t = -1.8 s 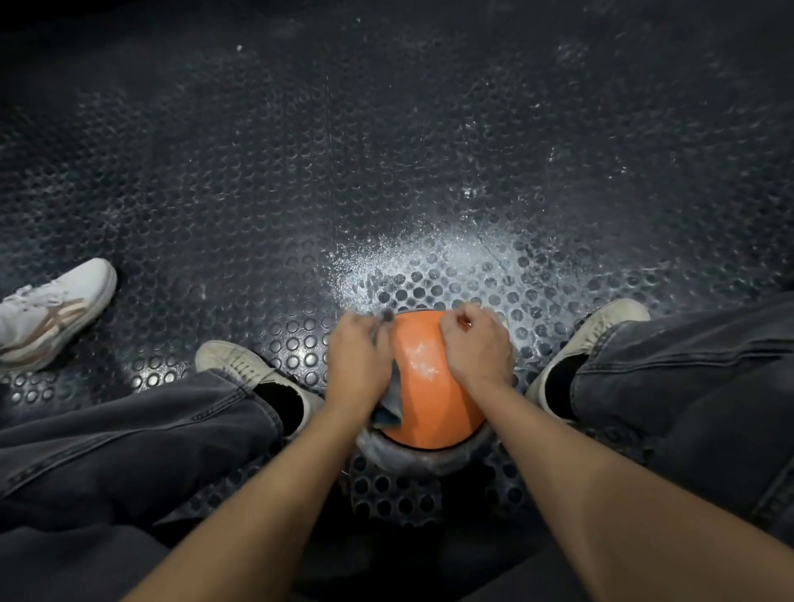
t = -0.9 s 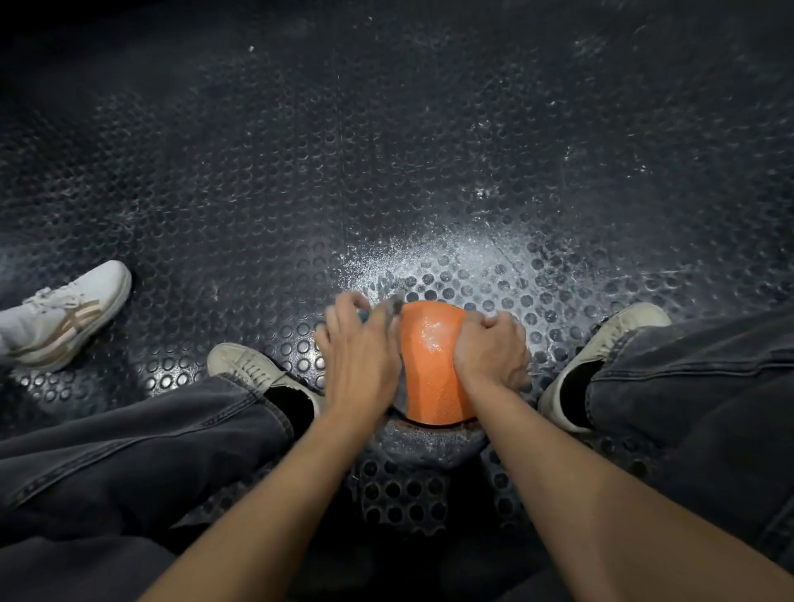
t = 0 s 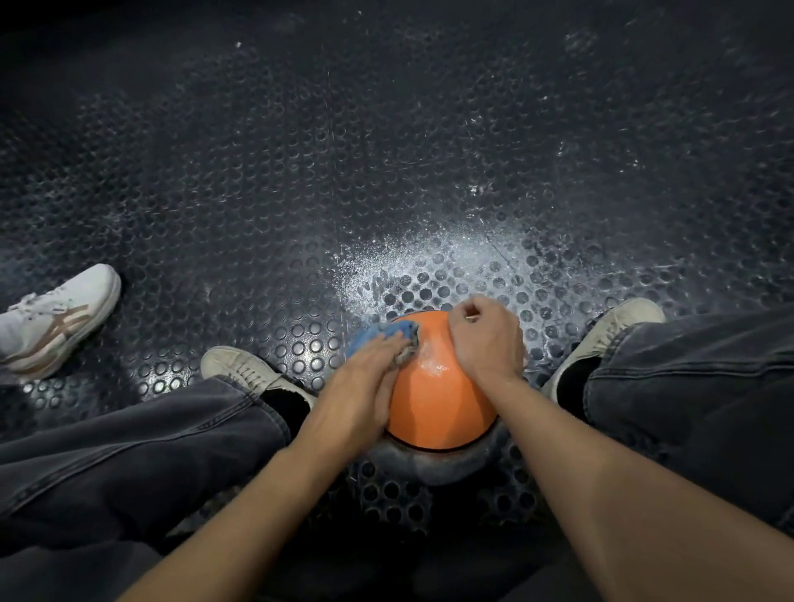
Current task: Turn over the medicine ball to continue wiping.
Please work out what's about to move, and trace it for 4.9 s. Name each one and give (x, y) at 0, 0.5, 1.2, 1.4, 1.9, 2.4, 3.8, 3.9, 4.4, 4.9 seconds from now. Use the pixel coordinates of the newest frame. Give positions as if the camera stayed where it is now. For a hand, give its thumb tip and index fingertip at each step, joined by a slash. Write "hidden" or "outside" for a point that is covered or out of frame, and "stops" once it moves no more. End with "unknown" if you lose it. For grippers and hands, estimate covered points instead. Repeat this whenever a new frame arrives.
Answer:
orange and grey medicine ball: (437, 396) (436, 390) (437, 388) (442, 387) (431, 391) (433, 394) (418, 402) (418, 402) (417, 401) (427, 413)
blue and grey cloth: (382, 340) (398, 313) (396, 320) (400, 356) (389, 327) (403, 342) (362, 332) (372, 325) (374, 322) (392, 376)
left hand: (398, 360)/(411, 332) (405, 319)/(431, 303) (396, 325)/(414, 308) (411, 384)/(432, 348) (400, 306)/(409, 301) (427, 370)/(447, 342) (394, 334)/(405, 325) (399, 312)/(406, 321) (410, 320)/(420, 308) (396, 330)/(399, 322)
right hand: (452, 304)/(451, 316) (467, 310)/(462, 305) (455, 300)/(450, 319) (460, 298)/(454, 314) (447, 300)/(443, 322) (474, 306)/(451, 303) (441, 320)/(439, 293) (440, 319)/(436, 295) (446, 320)/(437, 296) (479, 341)/(449, 322)

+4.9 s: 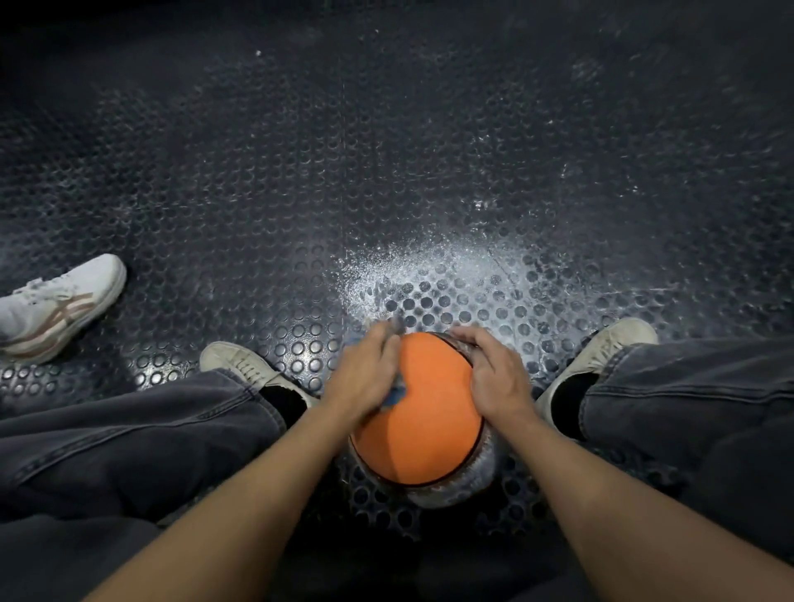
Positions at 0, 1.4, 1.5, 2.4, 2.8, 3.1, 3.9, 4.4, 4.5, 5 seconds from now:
orange and grey medicine ball: (423, 417) (433, 391) (425, 391) (422, 401) (427, 403) (428, 410) (437, 408) (437, 408) (434, 408) (441, 410)
blue and grey cloth: (391, 379) (349, 364) (334, 348) (365, 353) (373, 350) (356, 368) (410, 384) (378, 383) (368, 374) (373, 401)
left hand: (398, 333)/(400, 326) (334, 334)/(347, 346) (320, 322)/(334, 334) (388, 345)/(394, 348) (391, 341)/(398, 351) (393, 345)/(404, 342) (415, 385)/(429, 379) (418, 377)/(434, 376) (406, 357)/(421, 351) (425, 425)/(448, 421)
right hand: (478, 349)/(449, 329) (456, 321)/(455, 313) (443, 315)/(441, 311) (449, 329)/(446, 340) (446, 319)/(446, 335) (442, 325)/(443, 341) (456, 321)/(459, 337) (458, 319)/(461, 338) (462, 321)/(461, 338) (467, 321)/(468, 339)

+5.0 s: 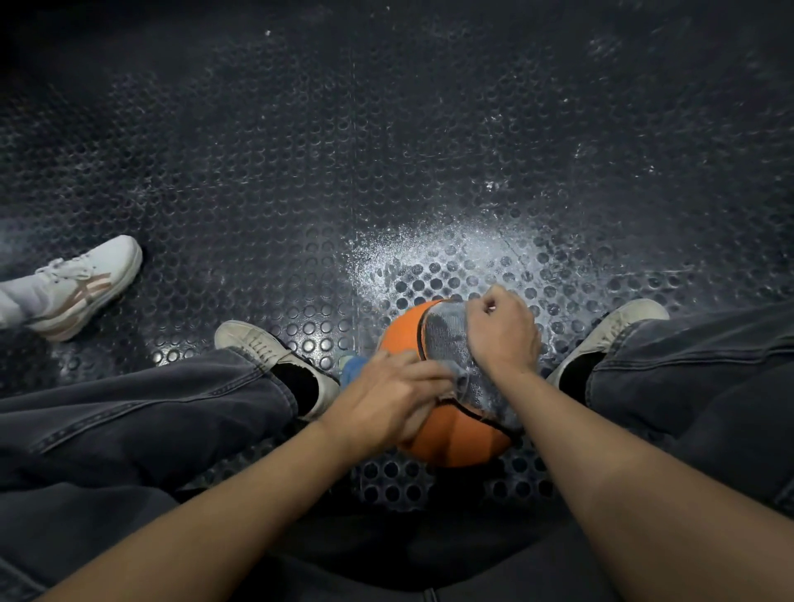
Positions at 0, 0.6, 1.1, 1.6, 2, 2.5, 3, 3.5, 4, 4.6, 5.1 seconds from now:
orange and grey medicine ball: (450, 384) (446, 386) (452, 383) (443, 383) (439, 383) (444, 382) (441, 383) (441, 383) (444, 396) (444, 405) (446, 405)
blue and grey cloth: (385, 374) (421, 355) (362, 388) (404, 372) (390, 360) (401, 342) (405, 343) (429, 370) (419, 355) (421, 351) (421, 359)
left hand: (435, 397)/(458, 394) (420, 363)/(435, 361) (371, 343)/(397, 324) (414, 314)/(413, 307) (390, 305)/(389, 286) (412, 351)/(412, 336) (417, 345)/(417, 337) (442, 377)/(443, 353) (418, 362)/(423, 359) (425, 347)/(430, 349) (430, 351)/(432, 352)
right hand: (477, 299)/(478, 316) (467, 299)/(467, 314) (461, 296)/(463, 312) (465, 299)/(464, 314) (464, 299)/(462, 312) (467, 295)/(465, 309) (468, 298)/(465, 305) (474, 300)/(465, 304) (464, 306)/(460, 310) (455, 312)/(453, 327) (453, 311)/(454, 331)

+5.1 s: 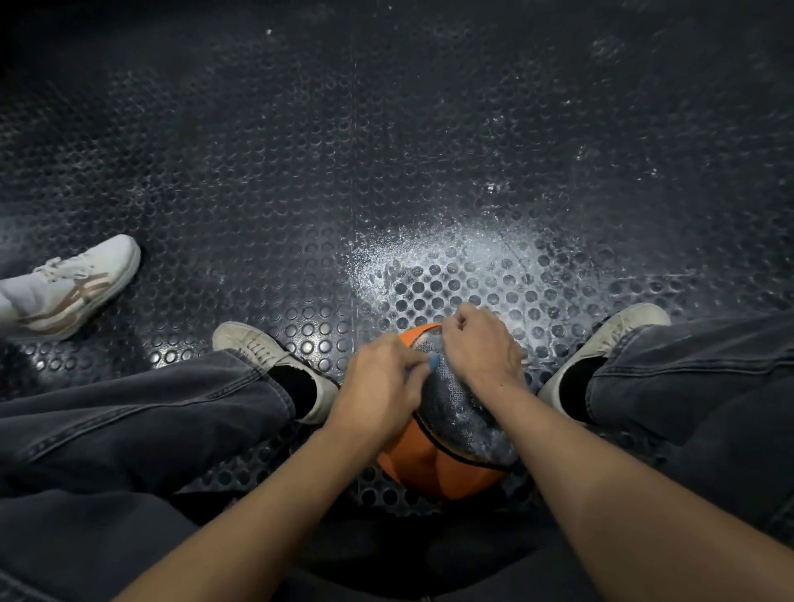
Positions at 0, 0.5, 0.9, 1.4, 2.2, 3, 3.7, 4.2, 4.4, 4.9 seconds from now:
orange and grey medicine ball: (444, 410) (435, 419) (435, 422) (438, 421) (432, 403) (427, 398) (429, 399) (426, 404) (428, 417) (435, 422)
blue and grey cloth: (419, 364) (409, 338) (413, 343) (419, 368) (408, 341) (425, 380) (425, 392) (402, 355) (405, 376) (396, 373)
left hand: (429, 355)/(431, 357) (413, 326)/(415, 333) (415, 337)/(418, 342) (422, 369)/(424, 370) (417, 329)/(420, 323) (440, 383)/(434, 390) (442, 424)/(449, 413) (411, 343)/(406, 347) (411, 387)/(416, 381) (411, 359)/(408, 357)
right hand: (452, 315)/(453, 335) (439, 324)/(441, 340) (439, 327)/(441, 342) (438, 323)/(440, 342) (459, 319)/(452, 315) (453, 310)/(449, 329) (453, 312)/(455, 333) (435, 321)/(435, 331) (434, 322)/(441, 327) (437, 322)/(441, 342)

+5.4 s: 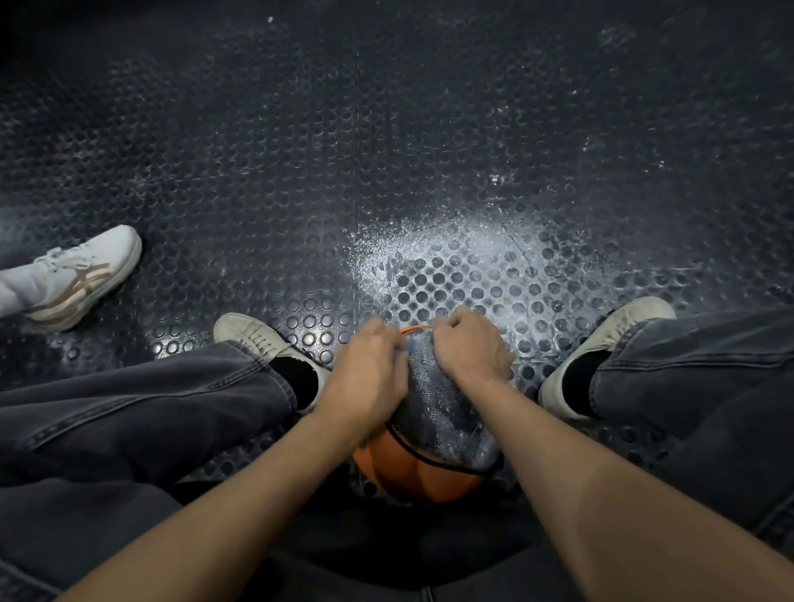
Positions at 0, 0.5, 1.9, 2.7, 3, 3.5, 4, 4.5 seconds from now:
blue and grey cloth: (401, 351) (397, 384) (400, 330) (401, 326) (400, 336) (406, 329) (375, 363) (368, 363)
left hand: (406, 341)/(403, 349) (412, 374)/(409, 383) (405, 318)/(412, 317) (404, 316)/(416, 318) (402, 336)/(411, 332) (416, 322)/(419, 327) (415, 313)/(430, 316) (421, 316)/(432, 317)
right hand: (444, 313)/(445, 334) (436, 316)/(438, 337) stops

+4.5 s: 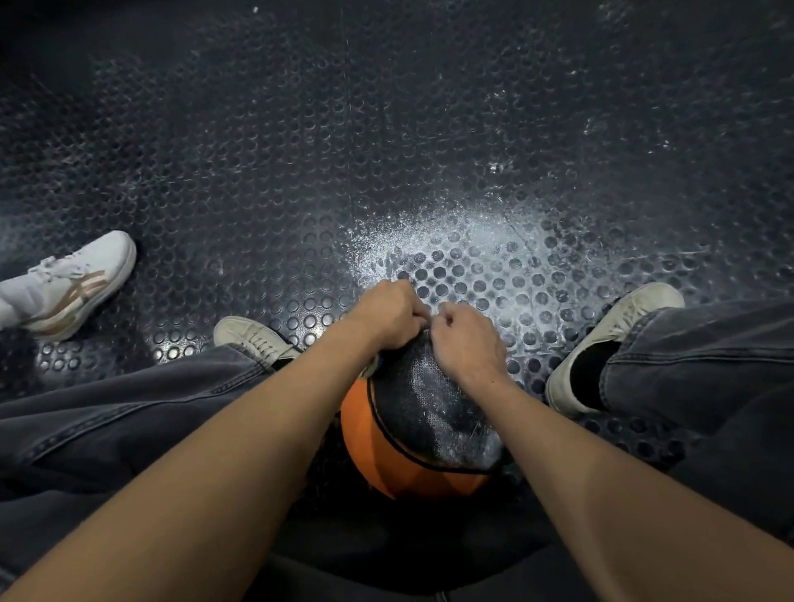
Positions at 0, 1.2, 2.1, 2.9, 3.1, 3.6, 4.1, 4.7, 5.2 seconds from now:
orange and grey medicine ball: (422, 415) (421, 405) (427, 400) (426, 397) (427, 395) (427, 394) (419, 399) stops
blue and grey cloth: (371, 365) (374, 388) (404, 363) (402, 357) (401, 352) (373, 346) (343, 339) (365, 353) (380, 357)
left hand: (422, 315)/(434, 315) (416, 319)/(422, 317) (412, 354)/(421, 356) (413, 350)/(419, 352) (410, 344)/(418, 339) (424, 359)/(424, 368) (359, 335)/(371, 274) (375, 326)/(372, 303) (389, 316)/(387, 330)
right hand: (437, 316)/(436, 332) (440, 325)/(436, 322) (436, 316)/(421, 316) (437, 310)/(421, 311) (441, 309)/(425, 304) (444, 305)/(427, 310) (433, 308)/(418, 314) (436, 308)/(423, 317) (450, 305)/(439, 323)

